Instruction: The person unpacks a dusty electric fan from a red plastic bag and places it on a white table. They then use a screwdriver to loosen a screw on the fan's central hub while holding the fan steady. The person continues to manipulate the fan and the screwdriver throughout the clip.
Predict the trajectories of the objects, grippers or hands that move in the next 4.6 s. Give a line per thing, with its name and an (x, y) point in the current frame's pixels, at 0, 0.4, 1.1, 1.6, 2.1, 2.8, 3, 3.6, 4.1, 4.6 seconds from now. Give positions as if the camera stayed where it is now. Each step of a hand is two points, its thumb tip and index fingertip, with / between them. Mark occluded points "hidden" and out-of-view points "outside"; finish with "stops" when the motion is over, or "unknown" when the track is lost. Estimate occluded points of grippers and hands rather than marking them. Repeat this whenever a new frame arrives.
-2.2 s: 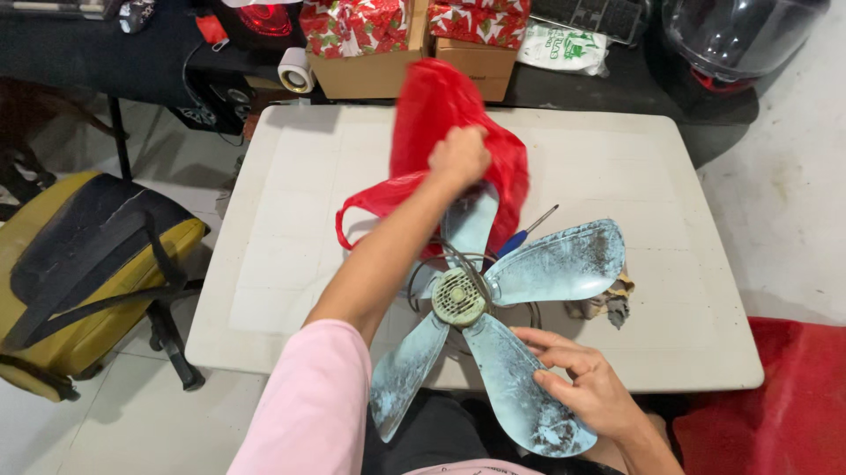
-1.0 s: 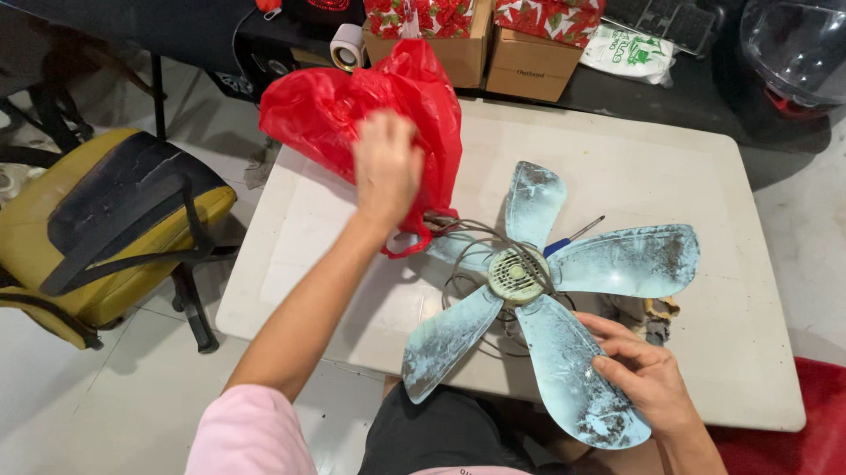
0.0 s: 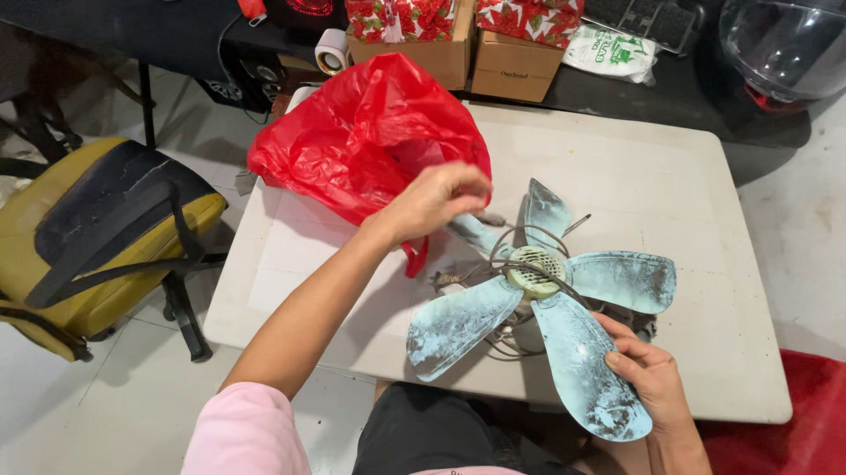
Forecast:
dusty light-blue five-blade electric fan: (535, 272) (570, 271) (493, 149) (479, 207) (512, 230) (512, 219) (512, 219) (503, 211) (476, 199) (518, 153)
red plastic bag: (370, 145) (377, 157) (406, 242) (427, 272) (430, 272) (430, 272) (430, 272) (430, 272) (437, 275) (437, 260)
left hand: (482, 206)/(492, 186) (396, 206)/(402, 164) (452, 294)/(454, 265) (498, 339)/(499, 300) (488, 288)/(473, 257) (494, 269)/(465, 229) (476, 277)/(456, 246) (477, 273)/(453, 244) (473, 273)/(448, 242) (479, 277)/(471, 246)
right hand: (608, 356)/(598, 351) (654, 368)/(643, 364) (568, 236)/(557, 229) (530, 280)/(527, 283) (552, 321)/(547, 319) (576, 278)/(575, 259) (592, 282)/(586, 264) (553, 283)/(555, 259) (509, 234)/(487, 228) (571, 114)/(568, 110)

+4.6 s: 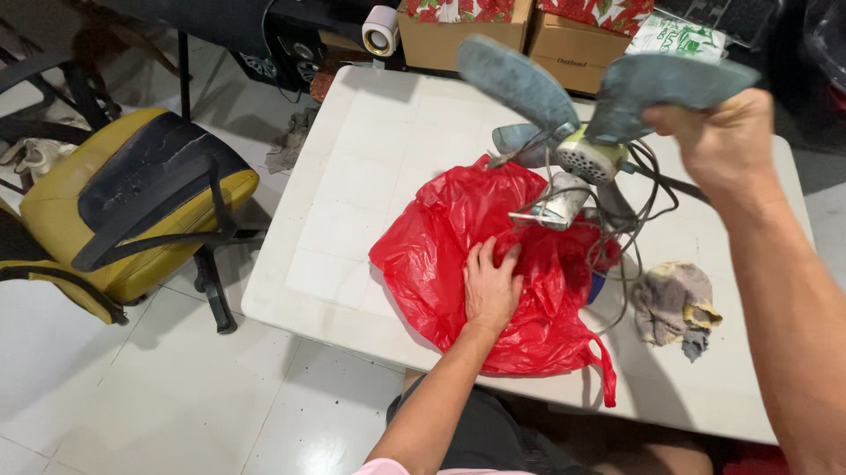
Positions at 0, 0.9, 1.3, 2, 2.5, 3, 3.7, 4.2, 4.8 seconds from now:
dusty light-blue five-blade electric fan: (591, 156) (728, 112) outside (690, 139) (535, 252) (541, 264) (542, 278) (533, 279) (529, 278)
red plastic bag: (482, 261) (489, 271) (527, 280) (527, 280) (527, 280) (527, 280) (527, 280) (527, 280) (512, 280)
left hand: (519, 279)/(513, 246) (593, 276)/(579, 239) (703, 286)/(698, 273) (540, 239)/(545, 213) (456, 285)/(463, 265) (483, 261)/(468, 224) (551, 300)/(543, 255) (541, 309)/(529, 257) (549, 302)/(522, 256)
right hand: (651, 116)/(649, 111) outside outside outside (626, 278)/(615, 268) (620, 331)/(624, 305) (623, 328)/(624, 312) (614, 315)/(612, 308) (627, 303)/(625, 291)

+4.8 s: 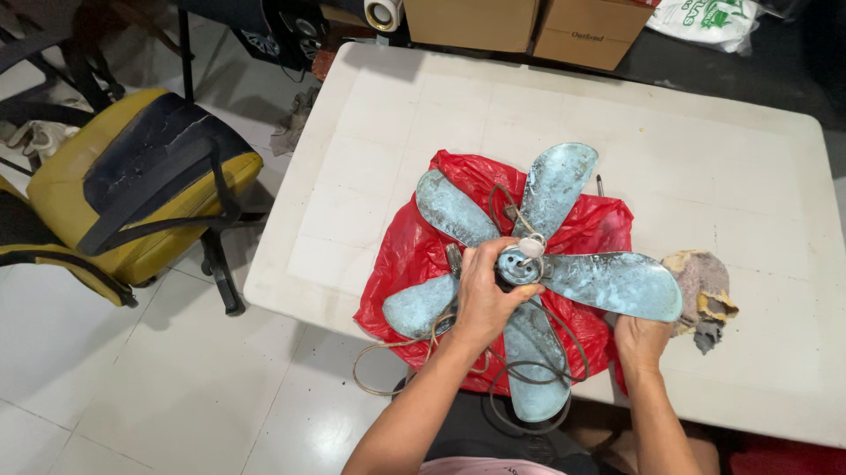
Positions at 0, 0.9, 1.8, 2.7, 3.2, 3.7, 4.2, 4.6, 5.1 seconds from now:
dusty light-blue five-blade electric fan: (520, 265) (518, 259) (513, 262) (513, 254) (535, 242) (549, 250) (553, 258) (552, 261) (557, 265)
red plastic bag: (492, 270) (489, 268) (512, 273) stops
blue-handled screwdriver: (603, 224) (595, 212) (667, 285) (748, 311) (780, 355) (712, 302) (693, 255) (703, 268) (684, 273)
left hand: (541, 291)/(513, 242) (538, 276)/(511, 231) (520, 272)/(506, 221) (523, 263)/(512, 226) (561, 261)/(528, 213) (572, 258)/(552, 220) (575, 268)/(549, 225) (572, 280)/(553, 233) (572, 287)/(557, 237)
right hand: (630, 291)/(628, 278) (608, 285)/(621, 275) (657, 294)/(662, 277) (835, 348)/outside outside outside/(813, 298) outside/(795, 251) outside/(810, 276) outside/(787, 295)

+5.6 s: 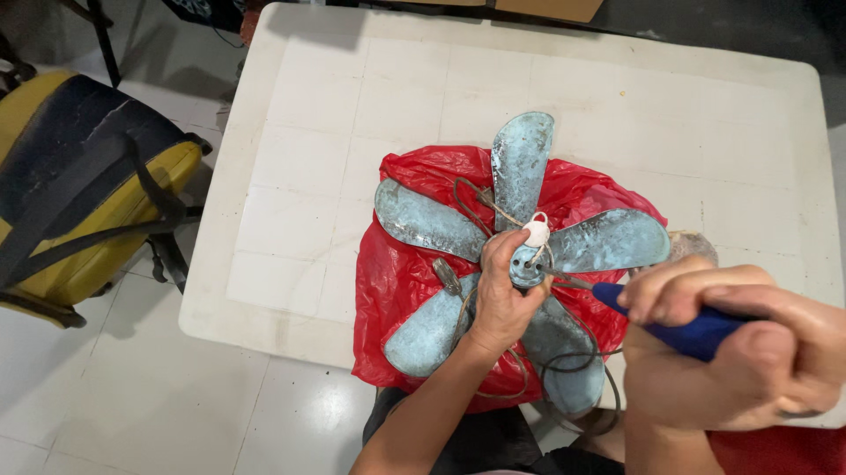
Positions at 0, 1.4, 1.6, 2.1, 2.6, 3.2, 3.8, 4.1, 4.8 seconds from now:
dusty light-blue five-blade electric fan: (526, 264) (514, 261) (514, 258) (513, 255) (513, 260) (507, 254) (514, 257) stops
blue-handled screwdriver: (621, 298) (592, 294) (601, 264) (598, 269) (588, 278) (602, 251) (607, 262) (606, 253) (600, 255)
left hand: (549, 278)/(523, 232) (534, 277)/(517, 220) (532, 272)/(514, 219) (533, 269)/(516, 213) (536, 271)/(517, 218) (531, 264)/(505, 213) (537, 271)/(517, 215) stops
right hand: (778, 335)/(713, 304) (712, 234)/(665, 193) (725, 175)/(729, 185) (696, 165)/(680, 158) (696, 205)/(652, 242) (734, 161)/(692, 182) (631, 297)/(661, 225) (635, 243)/(691, 213) (636, 257)/(664, 215)

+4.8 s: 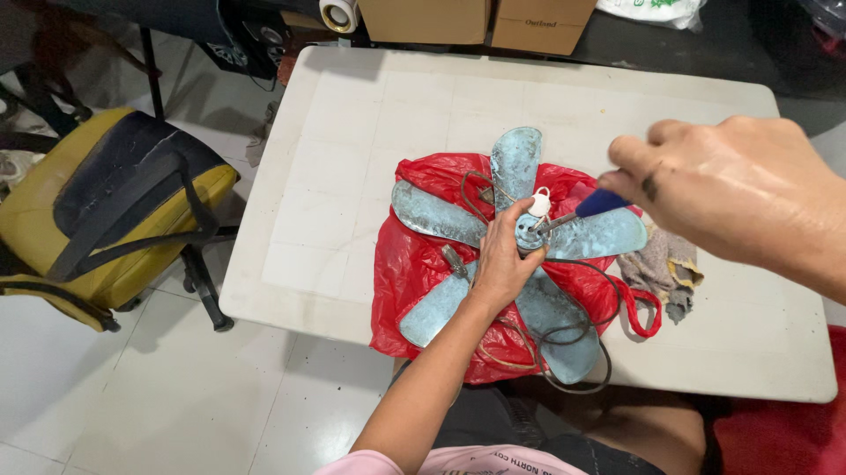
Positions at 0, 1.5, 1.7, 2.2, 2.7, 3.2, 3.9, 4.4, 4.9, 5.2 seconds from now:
blue-handled screwdriver: (594, 205) (600, 208) (597, 206) (594, 211) (593, 205) (590, 208) (596, 215) (587, 191) (595, 222) (596, 198)
left hand: (545, 250)/(527, 198) (550, 251)/(510, 195) (558, 237)/(545, 186) (581, 229)/(580, 208) (548, 255)/(521, 202) (540, 243)/(510, 209) (541, 245)/(513, 210) (543, 246)/(514, 208) (544, 250)/(514, 213) (542, 253)/(516, 214)
right hand: (621, 200)/(640, 170) (629, 220)/(614, 174) (612, 219)/(598, 167) (610, 188)/(668, 170) (613, 208)/(630, 169) (607, 192)/(632, 173) (602, 207)/(638, 184) (577, 221)/(582, 145) (635, 183)/(624, 193) (619, 163)/(629, 141)

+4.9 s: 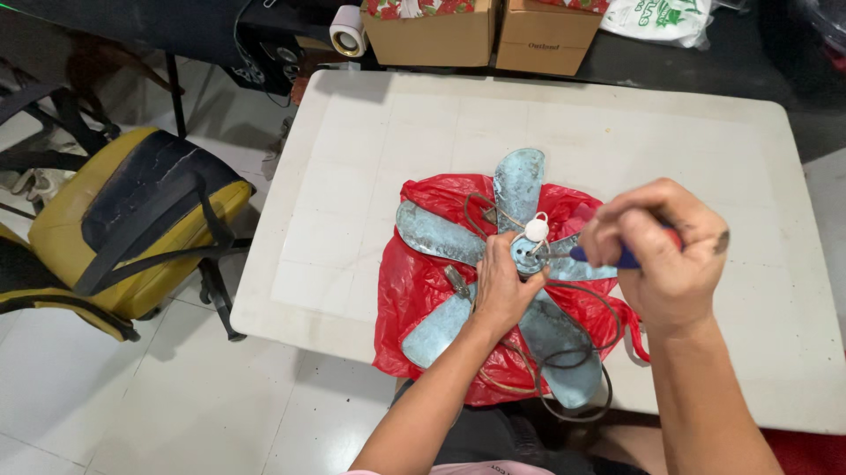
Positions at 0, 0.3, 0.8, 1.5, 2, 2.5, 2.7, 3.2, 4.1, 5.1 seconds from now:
blue-handled screwdriver: (587, 253) (590, 228) (593, 229) (582, 229) (594, 224) (584, 233) (579, 234) (600, 238) (572, 235) (593, 225)
right hand: (624, 217)/(614, 226) (610, 195)/(620, 174) (628, 205)/(592, 207) (608, 185)/(589, 163) (645, 158)/(651, 152) (629, 153)/(635, 138) (632, 143)/(641, 144) (681, 144)/(664, 150) (593, 166)/(595, 154) (666, 177)/(653, 176)

